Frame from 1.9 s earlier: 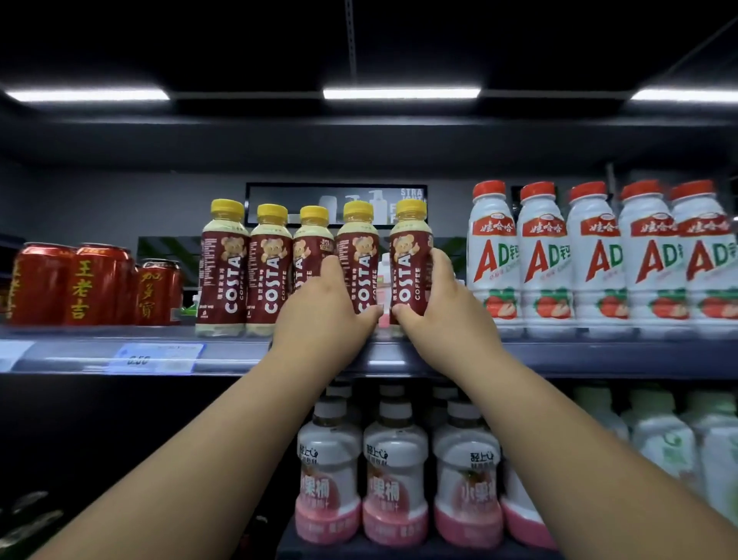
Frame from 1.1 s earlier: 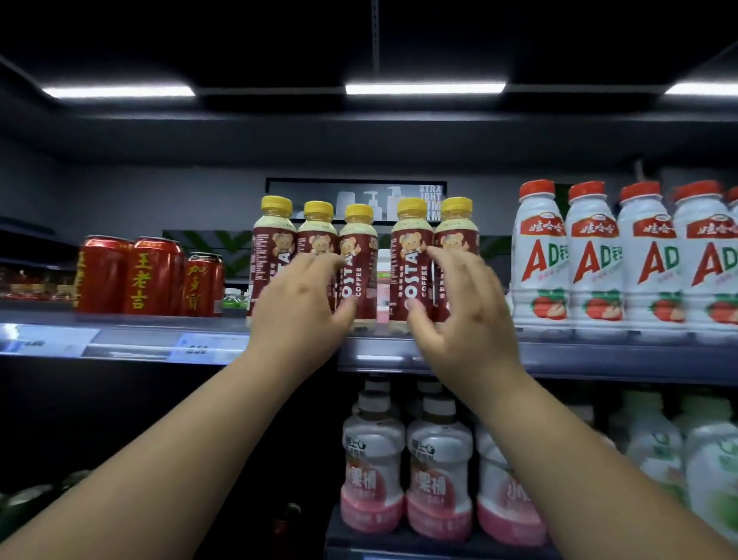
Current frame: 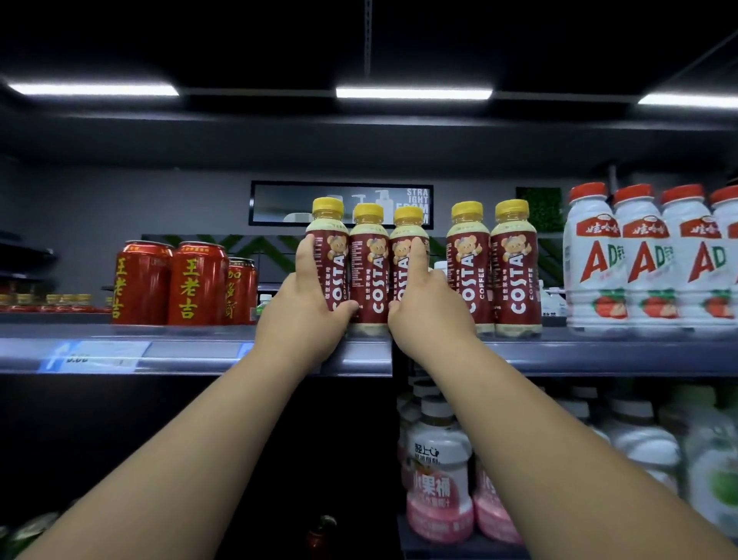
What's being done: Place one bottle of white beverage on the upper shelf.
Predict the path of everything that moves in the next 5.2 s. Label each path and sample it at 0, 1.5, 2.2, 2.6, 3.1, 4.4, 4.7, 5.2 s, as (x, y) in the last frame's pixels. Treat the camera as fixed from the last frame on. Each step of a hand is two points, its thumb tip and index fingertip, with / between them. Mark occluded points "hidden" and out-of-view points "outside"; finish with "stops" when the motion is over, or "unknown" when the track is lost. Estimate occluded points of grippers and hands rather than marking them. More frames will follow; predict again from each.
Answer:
Costa coffee bottle with yellow cap: (327, 263) (296, 266) (295, 266) (288, 264) stops
Costa coffee bottle with yellow cap: (368, 268) (340, 264) (339, 266) (330, 263) stops
Costa coffee bottle with yellow cap: (407, 263) (382, 265) stops
Costa coffee bottle with yellow cap: (468, 268) (468, 268) (468, 268) (468, 268) (473, 263) (436, 271) stops
Costa coffee bottle with yellow cap: (514, 268) (514, 268) (514, 268) (514, 268) (515, 262) (482, 269) stops
left hand: (355, 300)/(307, 232) (317, 296)/(277, 233) (321, 293)/(271, 230) (412, 294)/(398, 248) (489, 303)/(461, 236) (410, 348)/(391, 313) (372, 437)/(357, 392) outside
right hand: (400, 301)/(421, 234) (365, 301)/(402, 233) (365, 300)/(402, 233) (463, 302)/(477, 258) (501, 301)/(530, 246) (450, 341)/(473, 280) (411, 451)/(412, 386) outside

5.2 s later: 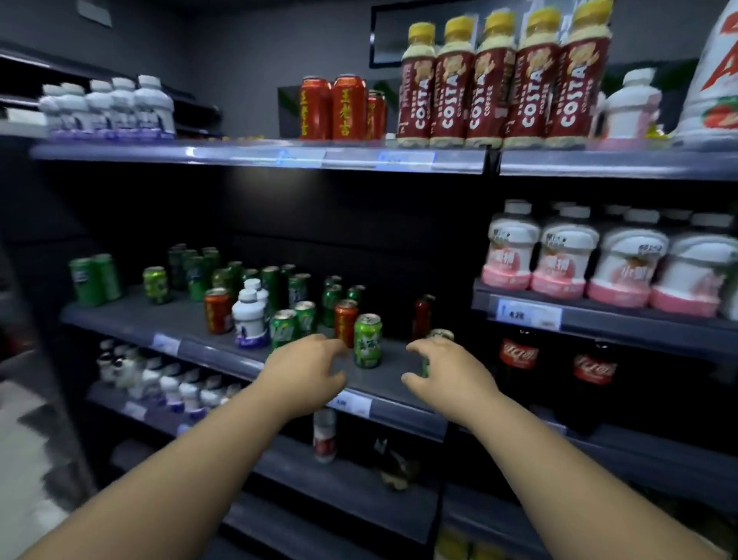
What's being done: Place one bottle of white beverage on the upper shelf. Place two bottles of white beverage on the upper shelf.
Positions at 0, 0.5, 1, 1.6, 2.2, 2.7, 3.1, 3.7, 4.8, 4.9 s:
white juice bottle with purple label: (256, 304) (256, 304) (256, 304) (256, 304) (254, 302) (208, 239) (147, 183) (177, 91) (179, 109) (179, 109)
white juice bottle with purple label: (248, 320) (248, 320) (248, 320) (248, 313) (252, 316) (222, 243) (170, 185) (199, 83) (203, 108) (201, 107)
left hand: (351, 369)/(352, 350) (116, 397)/(127, 380) (86, 363)/(100, 354) (210, 298)/(220, 290) (243, 303)/(260, 286) (199, 238)/(214, 213) (131, 176)/(151, 151) (168, 83)/(167, 61) (160, 132)/(170, 123) (161, 133)/(172, 123)
right hand: (403, 368)/(407, 340) (167, 394)/(186, 370) (148, 362)/(169, 349) (234, 315)/(260, 292) (234, 315)/(261, 295) (210, 245)/(229, 219) (158, 181)/(176, 152) (183, 83)/(205, 44) (190, 119)/(216, 80) (189, 119)/(213, 78)

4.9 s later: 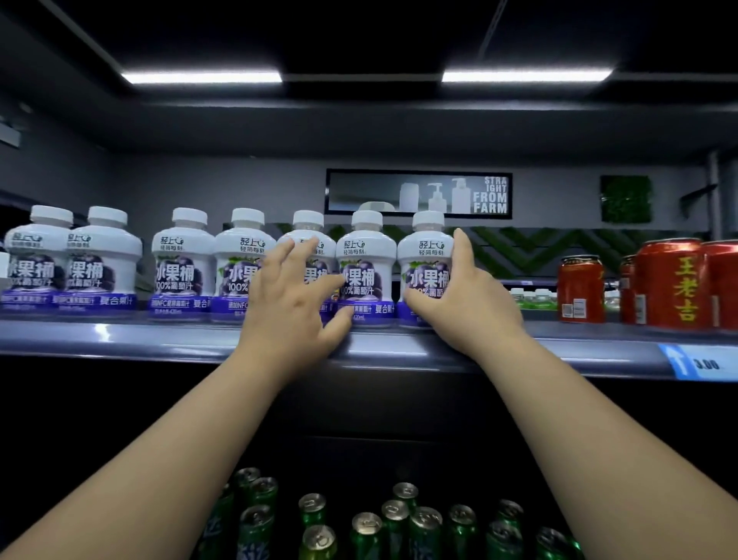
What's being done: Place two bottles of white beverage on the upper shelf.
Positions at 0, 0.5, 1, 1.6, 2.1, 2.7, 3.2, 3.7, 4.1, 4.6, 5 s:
white juice bottle with purple label: (366, 268) (366, 268) (366, 268) (366, 268) (366, 268) (366, 268) (366, 268) (366, 268) (358, 268) (339, 268) (338, 269)
white juice bottle with purple label: (427, 268) (422, 267) (422, 267) (422, 267) (422, 267) (422, 267) (422, 267) (422, 267) (415, 269) (397, 269) (395, 271)
white juice bottle with purple label: (183, 262) (183, 262) (183, 262) (183, 262) (178, 261) (173, 260) (171, 261) (162, 266) stops
white juice bottle with purple label: (242, 262) (242, 262) (242, 262) (242, 262) (236, 263) (236, 260) (235, 262) (224, 266) stops
white juice bottle with purple label: (308, 259) (308, 259) (308, 259) (308, 259) (308, 259) (308, 259) (308, 259) (308, 259) (302, 266) (284, 263) (284, 266)
left hand: (347, 310)/(336, 288) (297, 344)/(288, 308) (142, 324)/(155, 292) (144, 319)/(161, 289) (175, 286)/(145, 241) (161, 289)/(124, 254) (147, 295)/(137, 265) (289, 307)/(280, 267) (307, 289)/(282, 239) (290, 293)/(260, 246) (287, 300)/(267, 254)
right hand: (407, 286)/(461, 228) (371, 342)/(408, 259) (175, 340)/(205, 272) (197, 330)/(224, 270) (204, 299)/(222, 251) (180, 288)/(246, 230) (179, 291)/(236, 231) (353, 299)/(385, 255) (392, 296)/(431, 228) (373, 293)/(423, 227) (370, 293)/(419, 230)

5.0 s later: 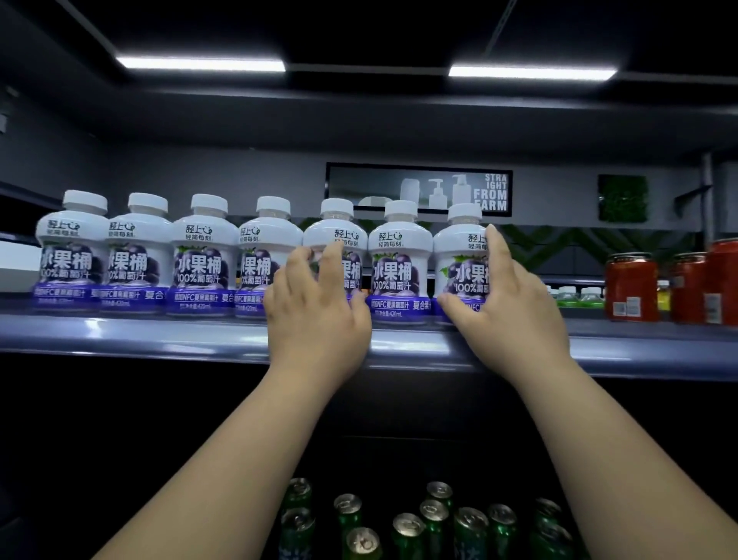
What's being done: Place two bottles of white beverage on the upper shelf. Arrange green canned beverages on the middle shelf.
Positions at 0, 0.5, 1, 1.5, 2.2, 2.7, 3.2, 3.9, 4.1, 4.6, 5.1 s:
white juice bottle with purple label: (336, 259) (333, 279) stops
tall green Fanta can: hidden hidden outside outside (181, 526) (190, 535) (151, 524) outside outside outside outside
tall green Fanta can: hidden hidden outside outside (221, 523) (238, 528) (189, 509) outside outside outside outside
left hand: (355, 295)/(333, 245) (323, 465)/(330, 404) outside outside (180, 516)/(203, 491) (201, 511)/(218, 497) (152, 508)/(193, 461) outside outside outside/(120, 530) outside
right hand: (444, 288)/(495, 222) (358, 462)/(369, 388) outside outside (217, 525)/(226, 496) (257, 516)/(236, 488) (192, 492)/(195, 457) outside outside outside outside

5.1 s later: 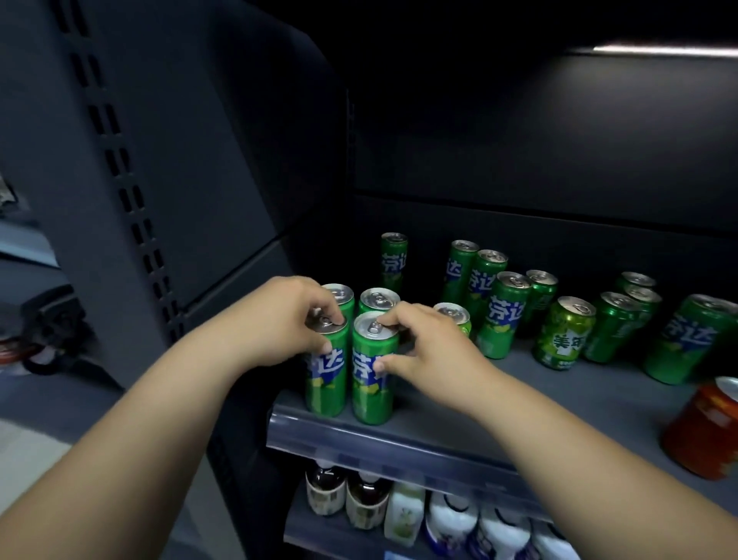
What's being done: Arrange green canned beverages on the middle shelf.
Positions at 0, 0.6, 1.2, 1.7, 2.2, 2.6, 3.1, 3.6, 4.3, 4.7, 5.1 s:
tall green Fanta can: (393, 261) (393, 261) (393, 261) (393, 261) (393, 261) (393, 261) (399, 255) (409, 251) (458, 315) (418, 343) (412, 347)
tall green Fanta can: (460, 271) (460, 271) (460, 271) (460, 271) (460, 271) (460, 271) (459, 268) (451, 254) (516, 332) (460, 369) (428, 385)
left hand: (330, 353)/(344, 324) (337, 303)/(337, 292) (338, 288)/(350, 291) (336, 290)/(345, 295) (378, 269)/(383, 262) (409, 263)/(408, 249) (405, 258)/(412, 229) (407, 243)/(426, 218) (454, 288)/(488, 250) (421, 321)/(452, 293) (429, 303)/(435, 299)
right hand: (371, 366)/(377, 325) (376, 334)/(380, 295) (379, 303)/(377, 282) (374, 303)/(376, 284) (448, 296)/(442, 269) (481, 264)/(473, 237) (459, 261)/(455, 236) (456, 242)/(455, 218) (526, 308)/(514, 256) (464, 354)/(453, 307) (435, 371)/(433, 341)

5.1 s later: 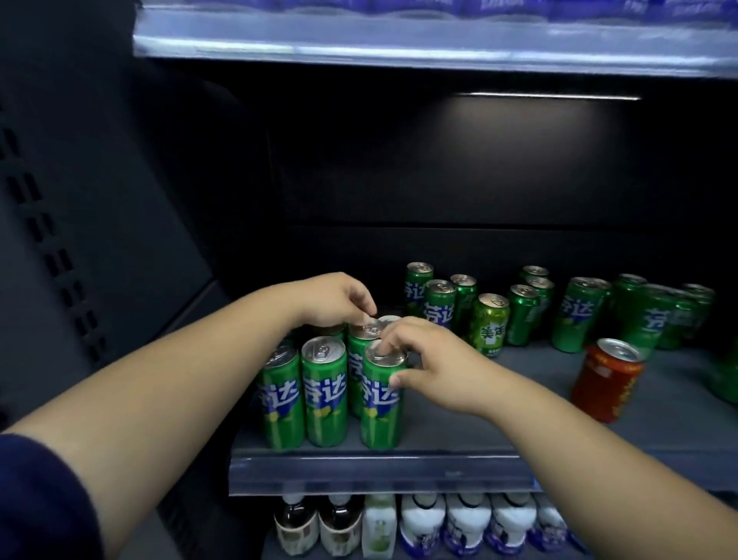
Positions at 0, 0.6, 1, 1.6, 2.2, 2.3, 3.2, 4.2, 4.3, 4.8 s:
tall green Fanta can: (362, 364) (365, 334) (364, 329) (364, 331) (364, 331) (364, 331) (362, 329) (377, 345) stops
tall green Fanta can: (383, 396) (368, 393) (366, 389) (366, 391) (365, 396) (366, 396) stops
short lime-green Mirinda can: (394, 357) (394, 357) (394, 357) (394, 357) (394, 357) (394, 357) (394, 357) (411, 356) (441, 361) (511, 367)
left hand: (371, 320)/(377, 315) (366, 310)/(368, 318) (360, 307)/(365, 317) (345, 352)/(329, 342) (331, 373)/(308, 368) (332, 376)/(311, 368) (339, 339)/(345, 307) (392, 326)/(392, 315) (419, 326)/(417, 311) (526, 392)/(499, 327)
right hand: (387, 381)/(381, 355) (375, 374)/(381, 359) (369, 369)/(377, 355) (368, 380)/(376, 359) (364, 378)/(381, 368) (364, 378)/(382, 368) (349, 333)/(349, 299) (404, 361)/(411, 317) (437, 365)/(443, 316) (602, 354)/(608, 303)

